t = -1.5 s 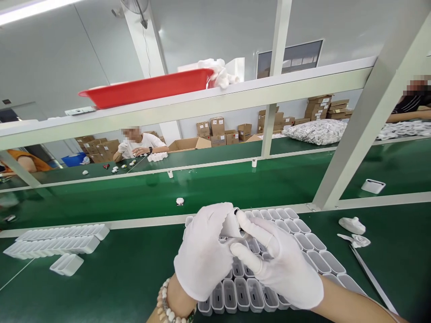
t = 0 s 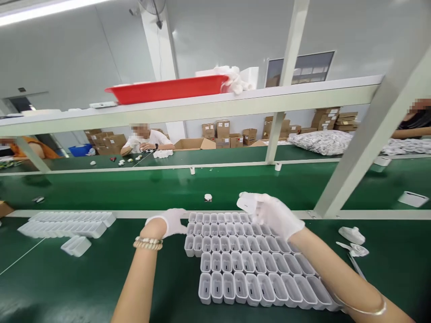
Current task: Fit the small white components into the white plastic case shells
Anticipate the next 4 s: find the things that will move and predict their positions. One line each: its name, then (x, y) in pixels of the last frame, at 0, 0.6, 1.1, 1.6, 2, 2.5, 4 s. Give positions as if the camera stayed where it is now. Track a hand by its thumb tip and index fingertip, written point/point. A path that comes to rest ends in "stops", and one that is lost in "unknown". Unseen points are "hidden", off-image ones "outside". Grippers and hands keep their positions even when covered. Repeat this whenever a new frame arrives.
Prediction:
white plastic case shell: (247, 203) (252, 200) (255, 198) stops
white plastic case shell: (192, 218) (192, 220) (184, 201) (199, 200) (224, 223) (226, 229) (240, 244)
small white component: (208, 197) (208, 197) (208, 197) (218, 194) (234, 226) (240, 227) hidden
left hand: (185, 232)/(188, 216) (196, 218)/(196, 215) (188, 199)/(182, 205) (202, 213)/(200, 201) (220, 235)/(234, 202) (218, 232)/(238, 212) (254, 253)/(263, 224)
right hand: (252, 197)/(249, 202) (239, 196)/(241, 191) (223, 195)/(224, 195) (218, 195)/(220, 192) (241, 242)/(236, 217) (240, 242)/(232, 220) (240, 233)/(233, 229)

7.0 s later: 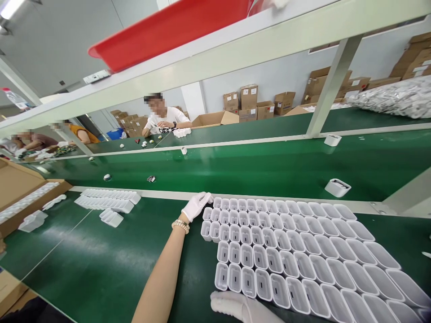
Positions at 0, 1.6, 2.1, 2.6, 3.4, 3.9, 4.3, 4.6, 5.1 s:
white plastic case shell: (207, 214) (204, 208) (197, 198) (197, 196) (182, 186) (173, 176) (232, 219) (240, 225) (241, 230)
small white component: (152, 179) (152, 179) (152, 179) (152, 179) (194, 179) (203, 186) (256, 241) (267, 240) (264, 235)
left hand: (211, 194)/(212, 203) (60, 200)/(79, 210) (193, 189)/(199, 192) (195, 187)/(201, 188) (179, 181)/(187, 180) (186, 184)/(187, 165) (229, 218)/(251, 185) (234, 221)/(259, 194) (225, 216)/(264, 196)

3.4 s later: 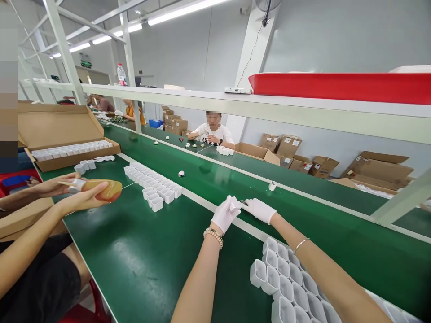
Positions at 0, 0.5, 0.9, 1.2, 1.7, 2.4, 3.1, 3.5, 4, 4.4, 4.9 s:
white plastic case shell: (234, 205) (264, 198) (378, 287) (380, 297) (397, 307) (385, 305) (380, 305) (374, 295) (368, 286) (332, 261) (344, 262)
small white component: (243, 203) (299, 225) outside outside outside outside outside hidden hidden hidden hidden
left hand: (229, 197)/(236, 200) (275, 212)/(269, 192) (354, 286)/outside (354, 292)/outside (366, 284)/outside (386, 295)/outside outside (394, 317)/outside (373, 315)/(351, 252) (257, 290)/(250, 248) (262, 290)/(260, 270)
right hand: (244, 212)/(243, 207) (294, 229)/(288, 213) outside/(414, 300) outside outside/(420, 301) outside/(398, 289) outside/(393, 302) (407, 314)/(383, 311) (404, 280)/(397, 288) (350, 263)/(340, 259) (301, 233)/(302, 227)

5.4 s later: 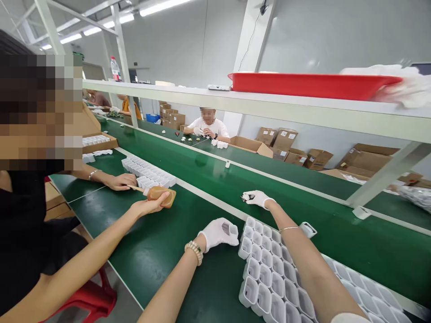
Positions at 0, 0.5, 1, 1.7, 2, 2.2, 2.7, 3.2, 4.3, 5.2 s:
white plastic case shell: (231, 231) (277, 211) (329, 242) (336, 250) (336, 250) (333, 249) (326, 248) (329, 249) (334, 255) (355, 286)
small white component: (246, 196) (376, 229) (398, 274) (375, 270) (372, 269) (371, 268) (380, 267) (382, 267) (385, 270) (393, 293)
left hand: (213, 225)/(207, 222) (257, 210)/(254, 203) (318, 243)/(318, 236) (337, 243)/(321, 243) (335, 240)/(321, 243) (333, 240)/(318, 242) (327, 239)/(314, 243) (328, 237)/(316, 244) (336, 242)/(325, 248) (350, 258)/(354, 296)
right hand: (242, 197)/(242, 195) (287, 232)/(285, 220) (355, 286)/(354, 257) (344, 280)/(341, 253) (346, 280)/(339, 256) (345, 278)/(335, 257) (340, 276)/(328, 244) (338, 276)/(329, 246) (327, 276)/(319, 252) (338, 298)/(306, 227)

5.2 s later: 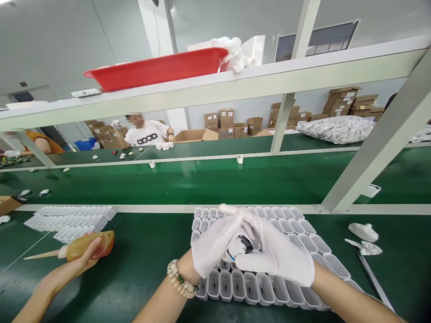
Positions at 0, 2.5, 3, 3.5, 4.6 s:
white plastic case shell: (238, 246) (233, 249) (229, 232) (233, 204) (233, 223)
small white component: (240, 246) hidden (229, 232) hidden hidden
left hand: (244, 216)/(259, 243) (250, 222)/(248, 244) (235, 207)/(244, 229) (234, 204)/(241, 204) (250, 246)/(228, 226)
right hand: (232, 264)/(217, 204) (227, 255)/(214, 228) (225, 248)/(229, 209) (243, 202)/(245, 224) (230, 224)/(234, 235)

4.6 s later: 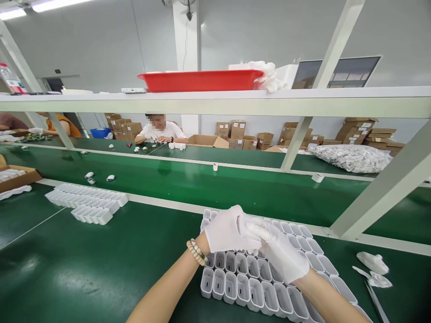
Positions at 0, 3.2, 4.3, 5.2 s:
white plastic case shell: hidden (184, 192) (159, 193) (231, 226)
small white component: (110, 178) (110, 178) (170, 177) (280, 217)
left hand: (259, 250)/(240, 228) (188, 191)/(181, 195) (164, 205)/(165, 179) (223, 228)/(245, 218)
right hand: (246, 225)/(247, 236) (215, 287)/(217, 288) (179, 190)/(183, 185) (255, 243)/(244, 226)

